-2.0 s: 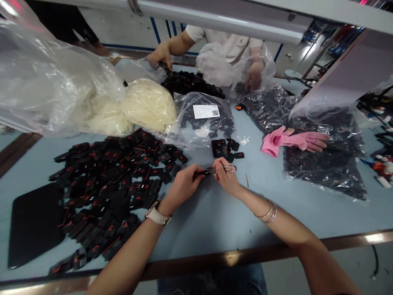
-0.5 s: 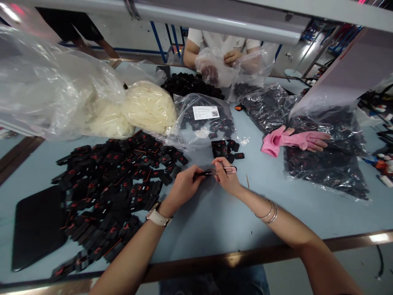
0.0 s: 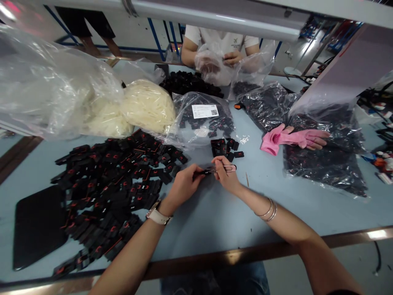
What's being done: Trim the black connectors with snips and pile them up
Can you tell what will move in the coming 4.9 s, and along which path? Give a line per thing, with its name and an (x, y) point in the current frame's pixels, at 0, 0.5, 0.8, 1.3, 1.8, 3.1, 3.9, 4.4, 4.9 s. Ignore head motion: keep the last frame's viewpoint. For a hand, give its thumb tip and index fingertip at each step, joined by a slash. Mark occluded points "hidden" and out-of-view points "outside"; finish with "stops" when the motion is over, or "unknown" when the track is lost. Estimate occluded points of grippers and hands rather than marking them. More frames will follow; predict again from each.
metal thread snips: (223, 169) (223, 168) (223, 169) (225, 168) (226, 163) (255, 140) (242, 158) (263, 137) (283, 129)
black plastic connector: (206, 171) (206, 172) (206, 172) (205, 172) (206, 171) (191, 168) hidden hidden hidden
black plastic connector: hidden hidden hidden hidden hidden hidden (227, 167) (214, 179) (213, 178)
left hand: (202, 175)/(203, 174) (203, 175)/(203, 174) (202, 175)/(204, 174) (203, 175)/(204, 174) (203, 175)/(205, 171) (196, 174)/(202, 170) (208, 179)/(213, 169) (212, 181)/(212, 177) (212, 180)/(211, 178)
right hand: (216, 160)/(213, 164) (216, 161)/(212, 164) (216, 161)/(212, 164) (218, 160)/(214, 165) (226, 155)/(220, 162) (246, 135)/(244, 133) (233, 171)/(234, 160) (253, 132)/(260, 135) (276, 126)/(272, 122)

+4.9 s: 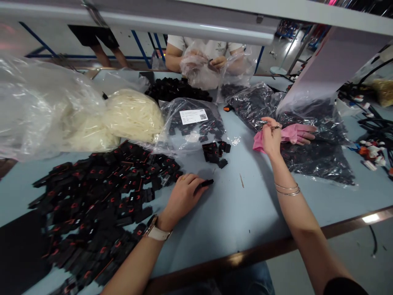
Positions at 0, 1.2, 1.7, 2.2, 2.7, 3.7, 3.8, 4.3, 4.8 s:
metal thread snips: (272, 127) (236, 135) (223, 159) (215, 172) (215, 172) (210, 185) stops
right hand: (264, 125)/(261, 121) (236, 137)/(237, 138) (214, 163)/(213, 164) (206, 177)/(204, 179) (206, 177)/(204, 178) (210, 183)/(202, 183) (210, 182)/(202, 182) (210, 180)/(203, 181) (207, 179)/(202, 179)

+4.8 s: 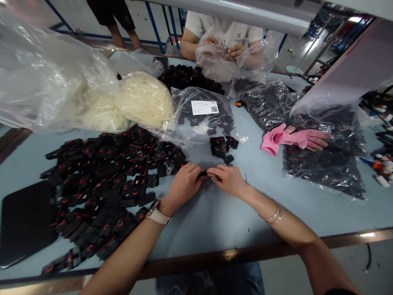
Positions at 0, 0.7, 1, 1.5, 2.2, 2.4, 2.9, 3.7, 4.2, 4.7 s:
metal thread snips: (214, 177) (225, 173) (222, 172) (220, 172) (223, 172) (222, 173) (220, 171) (232, 167) (248, 159) (233, 156)
left hand: (205, 174)/(203, 176) (206, 175)/(203, 177) (206, 175)/(203, 177) (206, 176)/(203, 177) (206, 175)/(204, 176) (206, 175)/(203, 177) (206, 175)/(203, 177) (206, 177)/(201, 173) (190, 166)/(191, 163) (194, 168)/(196, 159)
right hand: (212, 173)/(206, 173) (222, 163)/(218, 172) (220, 164)/(216, 172) (215, 165)/(216, 175) (220, 164)/(217, 172) (219, 164)/(217, 173) (214, 163)/(215, 173) (231, 157)/(224, 168) (243, 149)/(233, 155) (226, 160)/(231, 160)

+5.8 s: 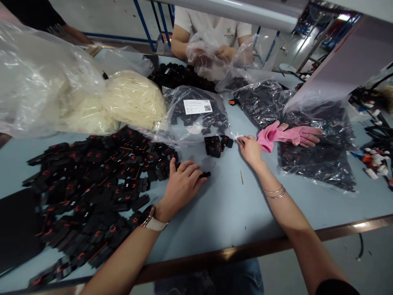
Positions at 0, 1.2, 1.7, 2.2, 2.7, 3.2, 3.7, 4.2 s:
metal thread snips: (241, 143) (239, 142) (239, 142) (240, 143) (242, 144) (242, 144) (219, 166) (217, 166)
right hand: (239, 142)/(237, 139) (238, 142)/(235, 141) (238, 143)/(234, 140) (239, 144)/(239, 143) (242, 145)/(241, 146) (240, 147)/(240, 149) (213, 175)/(212, 176) (211, 181)/(205, 180)

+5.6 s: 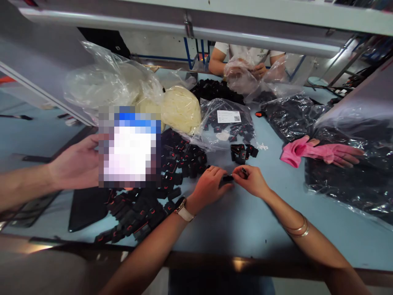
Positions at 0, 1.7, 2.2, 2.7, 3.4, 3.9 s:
metal thread snips: (244, 173) (238, 179) (234, 183) (232, 187) (233, 184) (233, 183)
right hand: (233, 175)/(232, 176) (233, 182)/(232, 185) (232, 183)/(232, 184) (231, 184)/(231, 184) (232, 183)/(232, 183) (233, 184)/(229, 181)

